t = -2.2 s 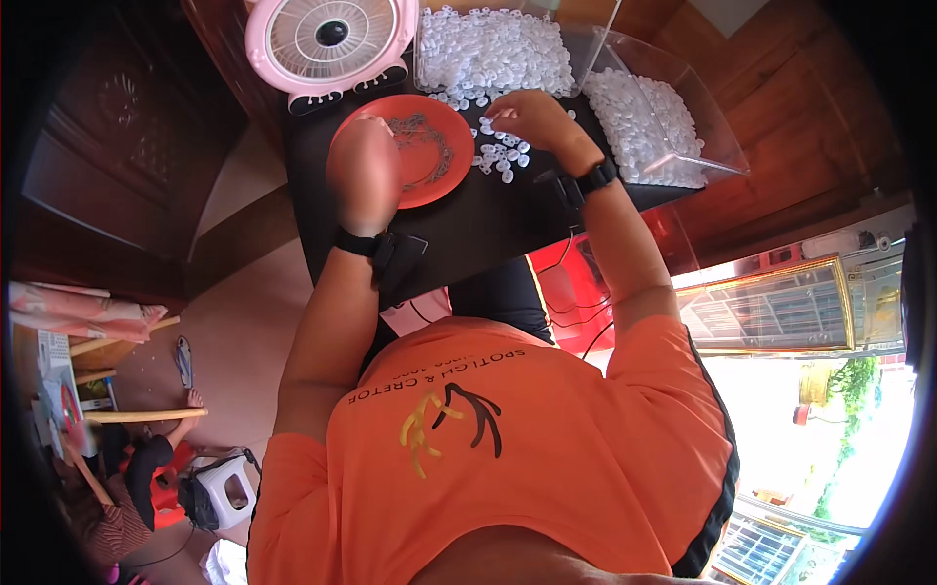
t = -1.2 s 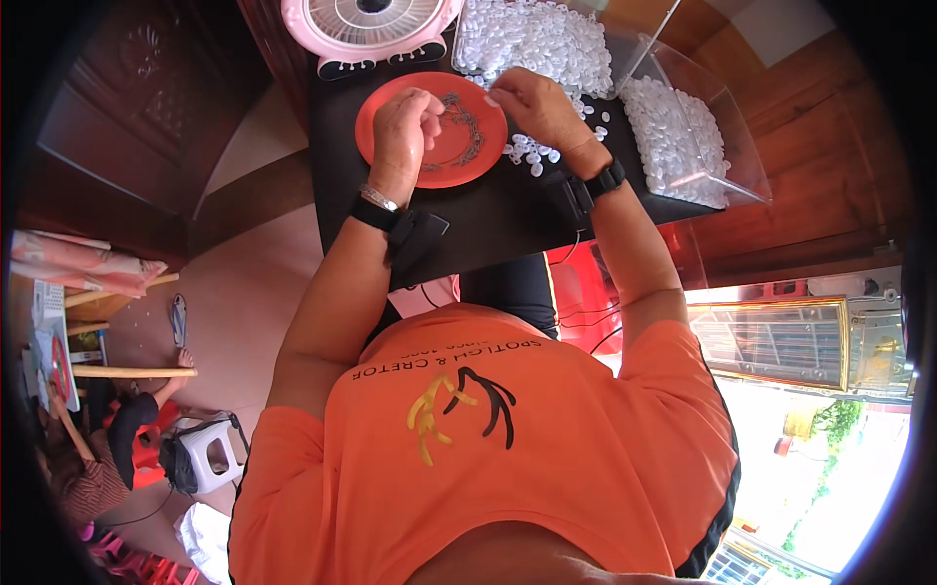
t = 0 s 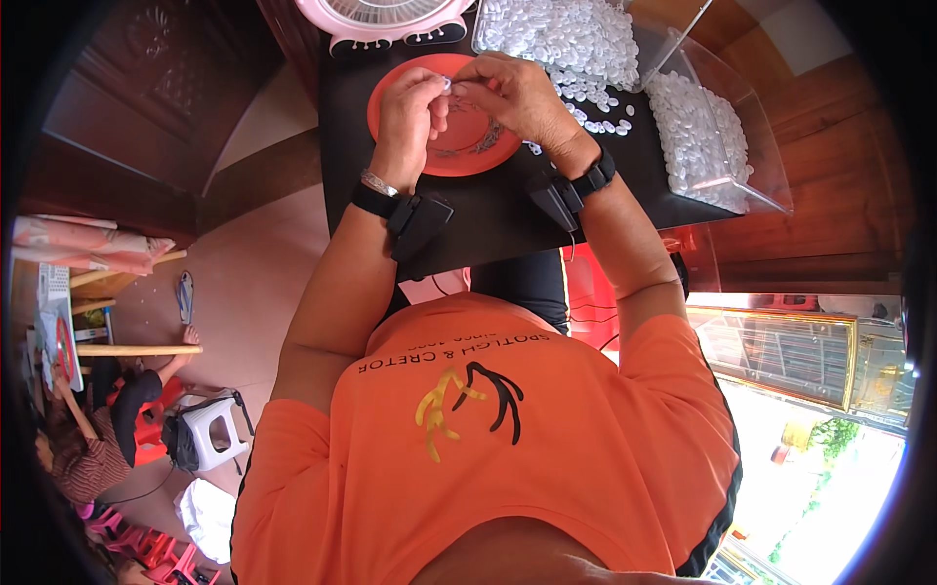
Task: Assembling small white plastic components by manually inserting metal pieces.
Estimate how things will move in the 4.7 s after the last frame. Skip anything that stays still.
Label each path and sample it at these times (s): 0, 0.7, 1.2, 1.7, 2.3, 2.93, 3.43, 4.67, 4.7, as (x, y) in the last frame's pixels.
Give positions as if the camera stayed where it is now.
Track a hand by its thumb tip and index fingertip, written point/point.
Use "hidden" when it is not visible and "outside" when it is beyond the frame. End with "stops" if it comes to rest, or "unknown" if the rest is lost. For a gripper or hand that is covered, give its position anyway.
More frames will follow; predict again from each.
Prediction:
white oval plastic base piece: (445, 85) (439, 79) (459, 87) (464, 94) (468, 97) (459, 94) stops
left hand: (439, 78)/(446, 91) (437, 82)/(442, 87) (458, 89)/(460, 102) (465, 95)/(466, 109) (466, 99)/(467, 113) (458, 94)/(464, 106) (454, 91)/(458, 103) stops
right hand: (466, 92)/(465, 80) (463, 107)/(468, 101) (479, 79)/(472, 80) (470, 77)/(472, 91) (469, 85)/(472, 95) (474, 75)/(472, 78) (540, 98)/(541, 91) (473, 106)/(460, 93) (473, 105)/(460, 94)

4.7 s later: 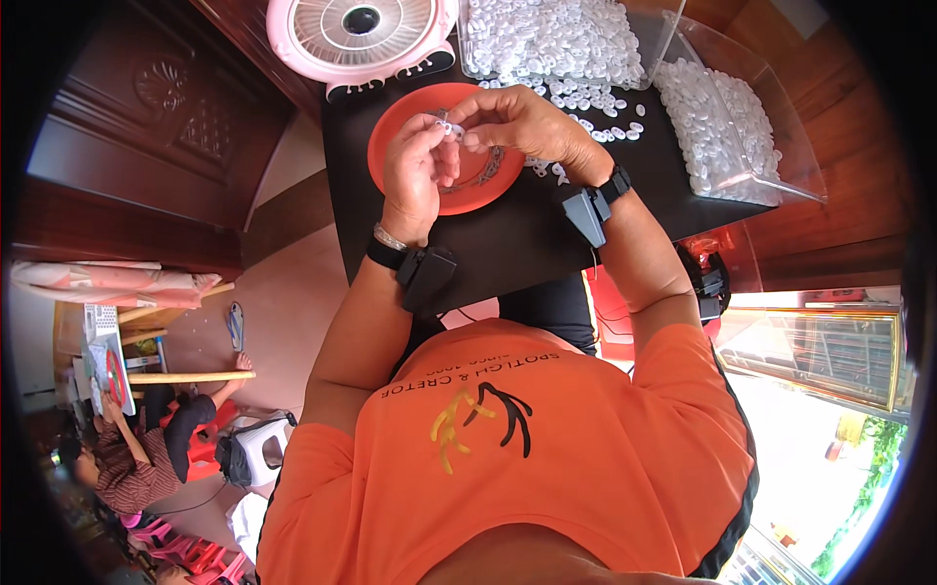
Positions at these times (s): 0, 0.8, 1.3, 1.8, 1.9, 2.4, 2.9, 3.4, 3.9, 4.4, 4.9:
white oval plastic cap piece: (455, 132) (462, 109) (462, 114) (460, 118) (458, 117) (450, 121) (449, 126) stops
right hand: (466, 137)/(452, 127) (471, 107)/(463, 101) (470, 111)/(462, 108) (468, 116)/(459, 112) (468, 117)/(459, 113) (459, 133)/(453, 119) (453, 146)/(445, 116) (443, 147)/(439, 117) (443, 146)/(440, 123) stops

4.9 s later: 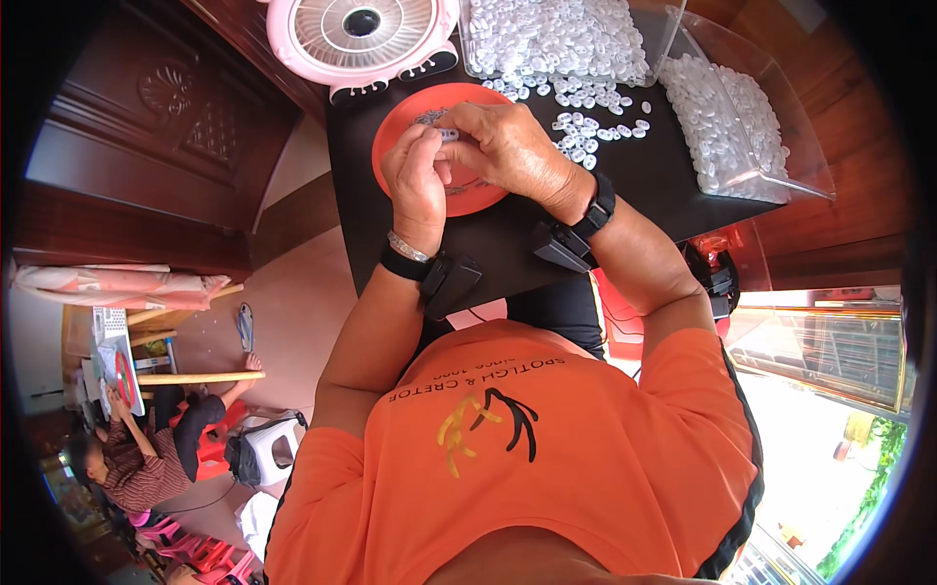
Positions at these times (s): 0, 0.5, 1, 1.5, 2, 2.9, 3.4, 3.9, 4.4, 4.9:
white oval plastic base piece: (448, 136) (444, 133) (747, 31) hidden hidden hidden hidden hidden hidden hidden
white oval plastic cap piece: (448, 133) (444, 131) (747, 29) hidden hidden hidden hidden hidden hidden hidden
left hand: (430, 129)/(448, 139) (426, 126)/(443, 136) (429, 119)/(442, 135) (420, 124)/(435, 139) (415, 131)/(431, 151) (421, 130)/(437, 153) (416, 125)/(433, 148) (430, 114)/(444, 131) (438, 118)/(452, 135) (444, 121)/(466, 135)
right hand: (444, 152)/(444, 126) (442, 146)/(443, 124) (728, 14)/(745, 1) (572, 75)/(561, 66) (661, 314)/(626, 273) (639, 375)/(623, 345) (770, 342)/(756, 310) (650, 33)/(637, 32) (561, 122)/(565, 114) (467, 114)/(466, 111)

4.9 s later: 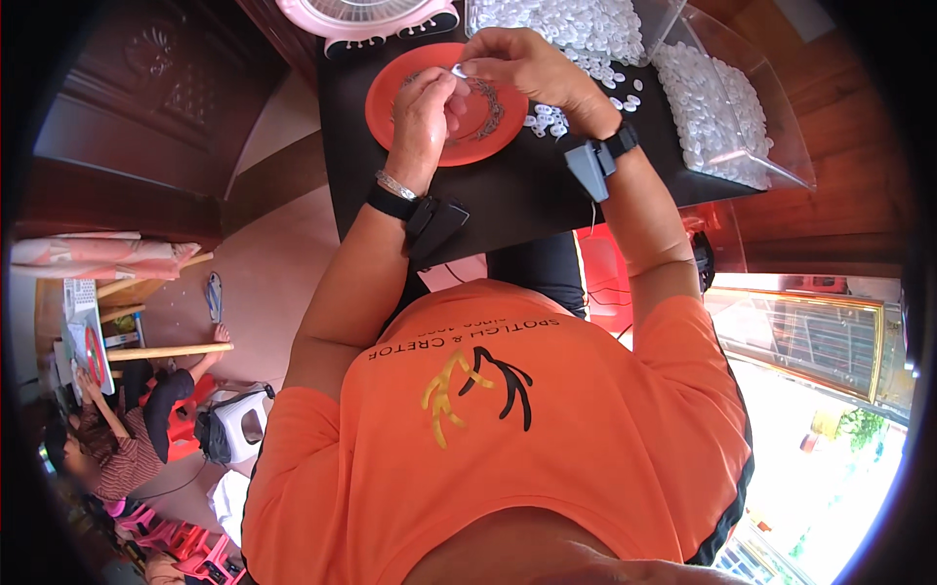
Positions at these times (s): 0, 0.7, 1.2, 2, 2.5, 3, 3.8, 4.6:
white oval plastic base piece: (460, 70) (438, 74) (416, 73) (416, 72) (416, 71) (422, 72) (414, 71) (446, 77)
left hand: (446, 75)/(465, 90) (440, 77)/(448, 91) (410, 71)/(420, 83) unknown
right hand: (469, 70)/(467, 69) (458, 80)/(446, 71) (459, 91)/(455, 85) (450, 92)/(447, 89) (463, 94)/(465, 84) (449, 100)/(450, 92) (471, 92)/(462, 83) (465, 69)/(463, 62)

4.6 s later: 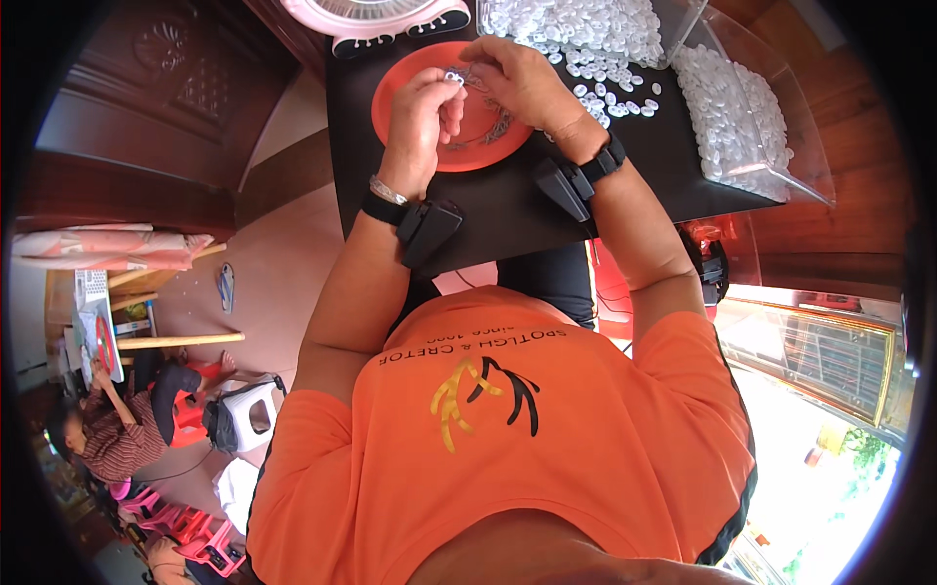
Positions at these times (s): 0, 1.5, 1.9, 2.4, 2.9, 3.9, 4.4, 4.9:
right hand: (475, 69)/(474, 61) (459, 63)/(463, 73) (457, 64)/(462, 74) (458, 65)/(463, 75) (459, 63)/(463, 75) (454, 74)/(460, 89) (549, 62)/(553, 60) (568, 88)/(571, 79)

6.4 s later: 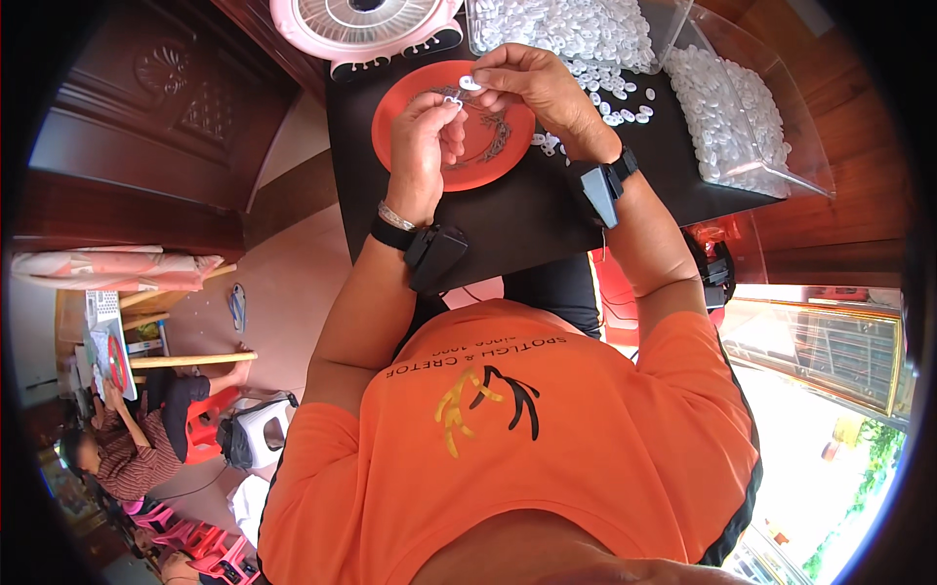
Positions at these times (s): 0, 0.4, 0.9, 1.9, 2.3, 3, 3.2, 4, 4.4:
white oval plastic base piece: (452, 102) (452, 102) (450, 102) (447, 102) (445, 108) (450, 105) (451, 106) (548, 60) hidden
white oval plastic cap piece: (470, 83) (464, 82) (455, 87) (447, 97) (447, 103) (450, 101) (451, 103) (550, 57) hidden
right hand: (479, 79)/(474, 77) (475, 77)/(470, 74) (467, 82)/(466, 81) (459, 105)/(453, 93) (456, 117)/(448, 96) (441, 124)/(446, 100) (440, 124)/(447, 102) (514, 53)/(522, 25) (756, 76)/(760, 50)

